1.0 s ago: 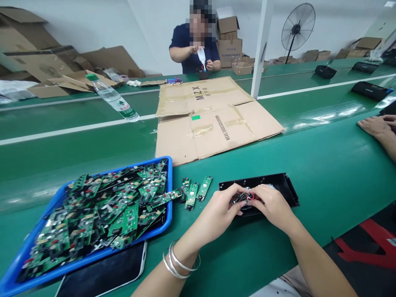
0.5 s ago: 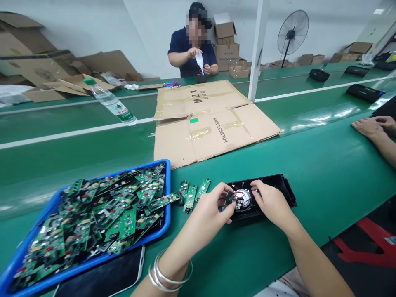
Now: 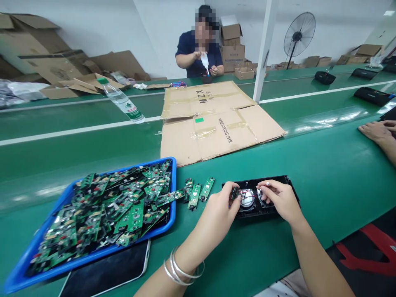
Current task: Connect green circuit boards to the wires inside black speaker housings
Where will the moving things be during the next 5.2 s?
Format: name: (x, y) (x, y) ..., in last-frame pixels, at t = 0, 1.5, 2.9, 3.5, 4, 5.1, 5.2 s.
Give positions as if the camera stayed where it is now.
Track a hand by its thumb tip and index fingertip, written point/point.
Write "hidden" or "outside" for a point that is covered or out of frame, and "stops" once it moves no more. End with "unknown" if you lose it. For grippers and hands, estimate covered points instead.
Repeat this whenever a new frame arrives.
black speaker housing: (260, 196) (260, 196) (260, 199) (266, 192) (334, 158) stops
green circuit board: (234, 195) (245, 195) (231, 197) hidden hidden hidden hidden
green circuit board: (207, 189) (207, 189) (207, 189) hidden hidden (229, 176) (231, 176)
left hand: (241, 196)/(241, 192) (248, 200)/(249, 193) (234, 183)/(233, 198) (226, 181)/(225, 189) (212, 190)/(207, 182) (231, 179)/(224, 169) (232, 180)/(225, 171)
right hand: (260, 187)/(257, 187) (252, 198)/(253, 207) (255, 220)/(246, 189) (265, 204)/(258, 182) (319, 148)/(335, 147) (229, 185)/(228, 174) (230, 184)/(228, 176)

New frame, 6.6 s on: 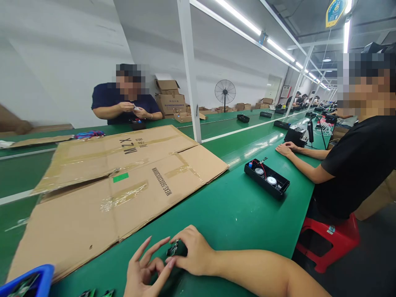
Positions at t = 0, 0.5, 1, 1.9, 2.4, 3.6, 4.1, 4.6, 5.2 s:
green circuit board: (175, 249) (179, 243) (177, 242) (174, 247) (167, 256) (175, 255) (178, 247) (175, 250) (177, 247)
left hand: (174, 258)/(152, 237) (171, 252)/(151, 235) (170, 252)/(153, 236) (173, 255)/(156, 236) (172, 259)/(156, 238) (171, 260)/(175, 255) (176, 263)/(178, 250) (177, 263)/(175, 253) (176, 260)/(170, 239)
right hand: (167, 265)/(169, 245) (174, 255)/(174, 240) (170, 261)/(175, 244) (169, 265)/(171, 244) (169, 267)/(171, 250) (158, 275)/(167, 250) (168, 262)/(170, 237) (166, 270)/(166, 243) (166, 265)/(174, 241)

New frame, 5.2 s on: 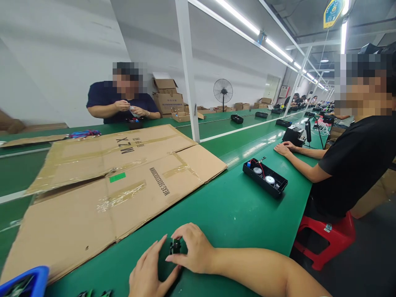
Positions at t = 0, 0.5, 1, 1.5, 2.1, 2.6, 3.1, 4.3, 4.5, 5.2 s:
green circuit board: (175, 247) (167, 251) (167, 250) (169, 245) (184, 238) (180, 242) (176, 246) (176, 251) (178, 249) (174, 250)
left hand: (174, 260)/(168, 239) (173, 260)/(169, 241) (171, 257)/(145, 234) (169, 254)/(149, 236) (172, 258)/(173, 247) (171, 258)/(173, 247) (170, 259)/(173, 247) (173, 257)/(175, 238) (173, 257)/(176, 239) (172, 257)/(174, 250)
right hand: (164, 264)/(172, 241) (164, 265)/(171, 247) (161, 269)/(172, 245) (164, 261)/(174, 240) (175, 246)/(175, 233) (169, 261)/(164, 257) (172, 252)/(173, 247) (176, 253)/(175, 251) (178, 248)/(173, 247) (174, 254)/(175, 244)

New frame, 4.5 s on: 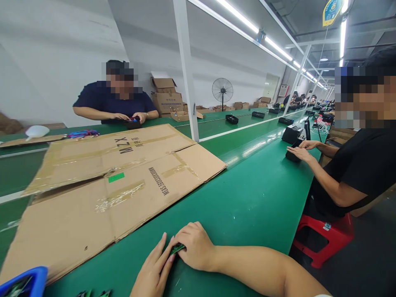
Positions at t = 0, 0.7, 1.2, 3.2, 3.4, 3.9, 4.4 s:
green circuit board: (178, 248) (173, 250) (172, 255) (176, 254) (164, 249) (122, 254) (136, 258)
black speaker housing: (132, 123) (132, 123) (132, 123) (152, 165) (151, 167) (168, 210) (196, 222)
left hand: (172, 256)/(175, 239) (171, 256)/(174, 249) (170, 260)/(176, 255) (169, 267)/(174, 260) (155, 263)/(164, 252) (113, 267)/(129, 261) (120, 262)/(135, 263)
right hand: (177, 247)/(173, 247) (174, 253)/(174, 244) (177, 254)/(175, 252) (177, 178)/(178, 176) (170, 181)/(174, 179) (195, 189)/(181, 196) (206, 226)/(210, 226)

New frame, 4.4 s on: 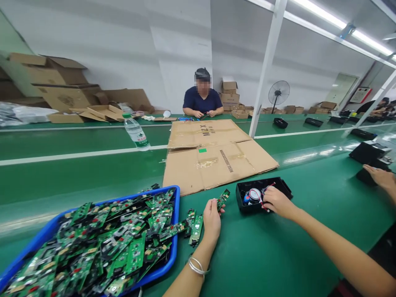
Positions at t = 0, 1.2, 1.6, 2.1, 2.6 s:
green circuit board: (222, 200) (235, 200) (238, 202) (251, 215) (249, 221)
black speaker housing: (263, 195) (278, 233) stops
left hand: (217, 197)/(220, 203) (239, 202)/(231, 194) (235, 203)/(237, 195) (245, 218)/(249, 215) (251, 230)/(247, 217)
right hand: (263, 204)/(267, 205) (280, 247)/(269, 238) (275, 226)/(272, 221) (266, 219)/(261, 214) (265, 226)/(258, 220)

